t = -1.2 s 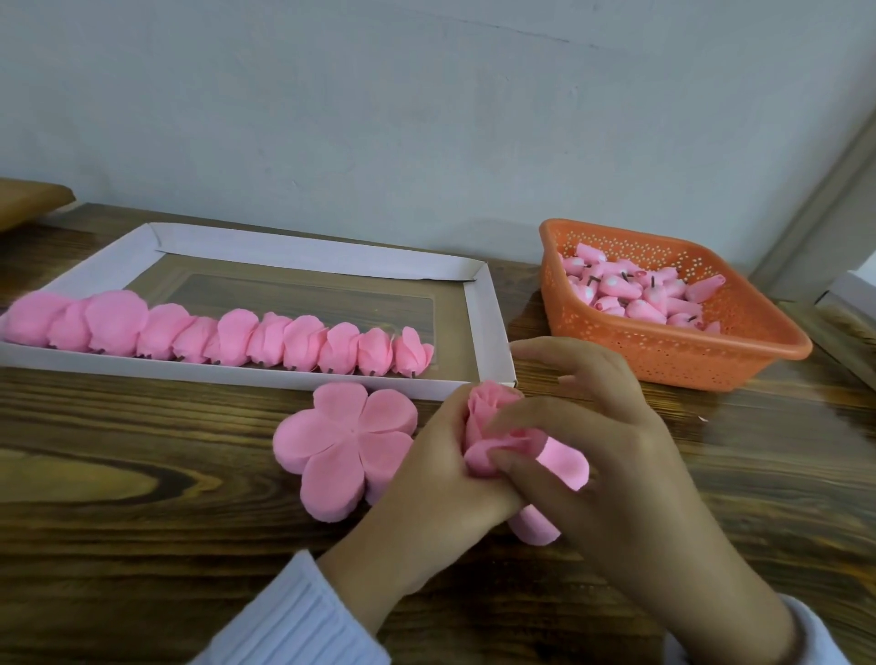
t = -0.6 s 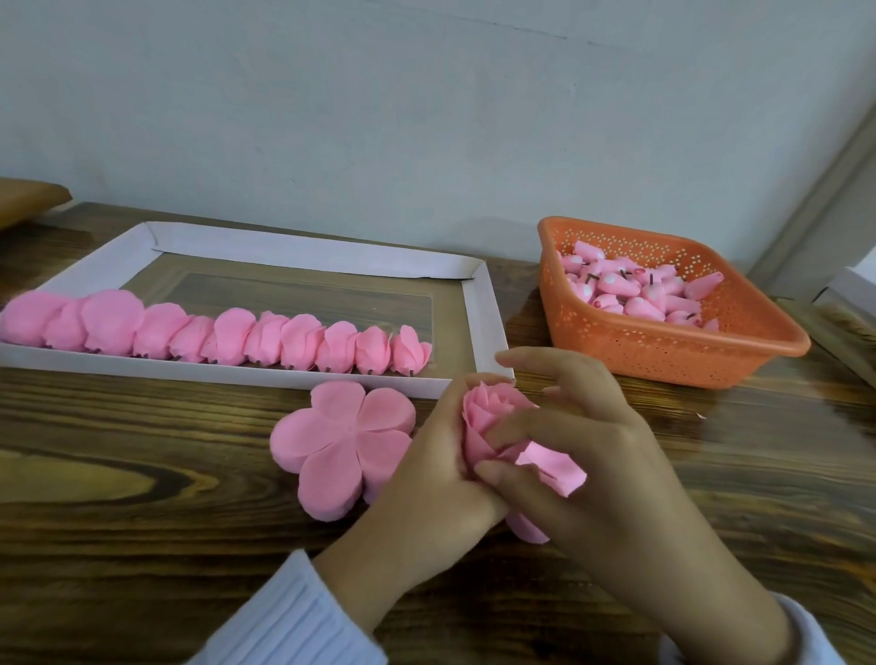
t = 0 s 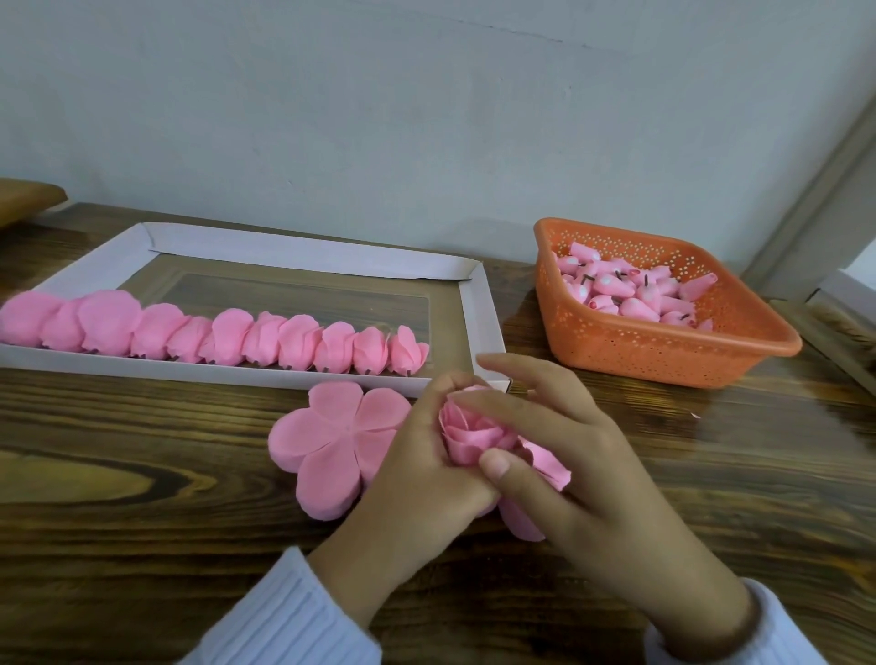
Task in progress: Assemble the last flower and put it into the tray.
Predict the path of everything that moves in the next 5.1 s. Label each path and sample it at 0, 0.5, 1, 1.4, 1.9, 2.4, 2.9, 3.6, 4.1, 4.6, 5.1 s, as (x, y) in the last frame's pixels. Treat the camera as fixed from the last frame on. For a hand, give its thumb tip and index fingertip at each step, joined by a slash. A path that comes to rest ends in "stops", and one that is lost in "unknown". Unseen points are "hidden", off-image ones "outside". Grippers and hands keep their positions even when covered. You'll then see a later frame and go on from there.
pink artificial rose: (476, 431) (488, 464) (431, 418) (461, 403) (443, 413) (451, 418) (437, 428) (443, 434) (434, 426) (427, 420) (425, 422)
left hand: (513, 458)/(508, 390) (549, 487)/(545, 444) (492, 382)/(475, 369) (534, 427)/(538, 373) (528, 421)/(522, 407) (532, 422)/(532, 412) (533, 426)/(515, 449) (528, 421)/(523, 423) (506, 416)/(510, 429) (490, 391)/(507, 401) (480, 382)/(501, 408)
right hand: (477, 442)/(450, 393) (484, 473)/(451, 387) (461, 448)/(413, 404) (475, 413)/(440, 439) (464, 429)/(413, 421) (466, 425)/(418, 452) (472, 427)/(418, 411) (468, 432)/(425, 463) (465, 447)/(423, 417) (455, 452)/(424, 405) (431, 468)/(415, 441)

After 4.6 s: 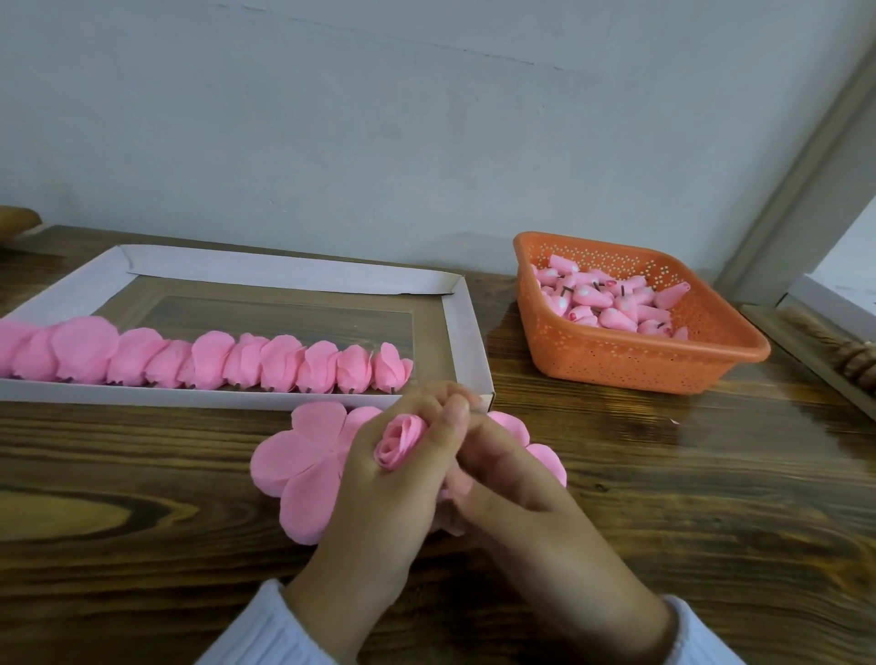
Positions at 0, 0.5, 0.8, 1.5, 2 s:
pink artificial rose: (405, 443) (404, 445) (386, 395) (411, 362) (414, 364)
left hand: (468, 411)/(486, 418) (458, 402)/(482, 426) (331, 360)/(352, 342) (413, 410)/(401, 385) (417, 408)/(412, 389)
right hand: (437, 471)/(405, 425) (414, 489)/(397, 462) (400, 408)/(393, 421) (424, 368)/(427, 379) (450, 298)/(463, 312)

